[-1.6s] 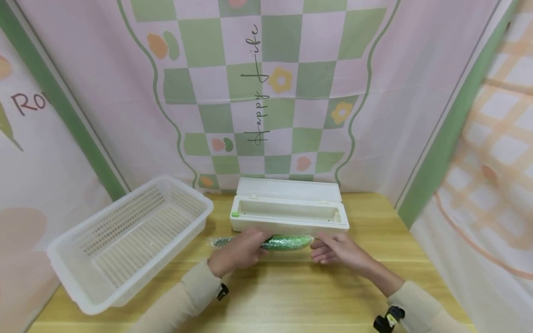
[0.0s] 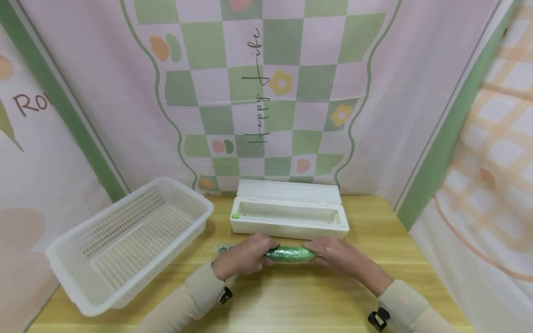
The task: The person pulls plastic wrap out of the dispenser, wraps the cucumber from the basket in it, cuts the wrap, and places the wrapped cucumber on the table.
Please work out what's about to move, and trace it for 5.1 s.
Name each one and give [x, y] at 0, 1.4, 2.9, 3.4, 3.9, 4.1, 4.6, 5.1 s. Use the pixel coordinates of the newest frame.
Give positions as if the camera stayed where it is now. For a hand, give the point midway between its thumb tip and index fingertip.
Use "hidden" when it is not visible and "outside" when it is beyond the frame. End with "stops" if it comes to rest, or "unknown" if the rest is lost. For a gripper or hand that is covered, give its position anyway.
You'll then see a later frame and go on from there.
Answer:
plastic-wrapped green cucumber: [272, 253] [282, 249] [286, 249] [286, 249] [288, 254] stops
left hand: [286, 260] [270, 241] [264, 251] [271, 252] [266, 253] [265, 251] [266, 254] [270, 260]

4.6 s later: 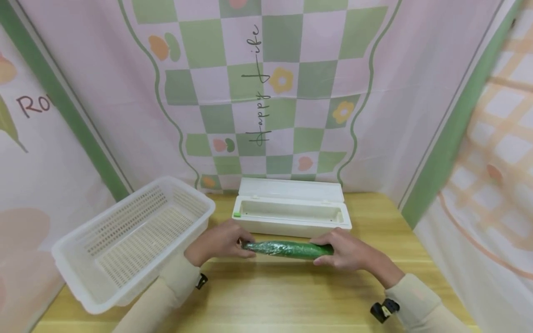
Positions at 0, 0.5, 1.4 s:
plastic-wrapped green cucumber: [289, 250] [288, 252] [281, 264]
left hand: [268, 252] [272, 259] [264, 269]
right hand: [321, 253] [320, 255] [311, 266]

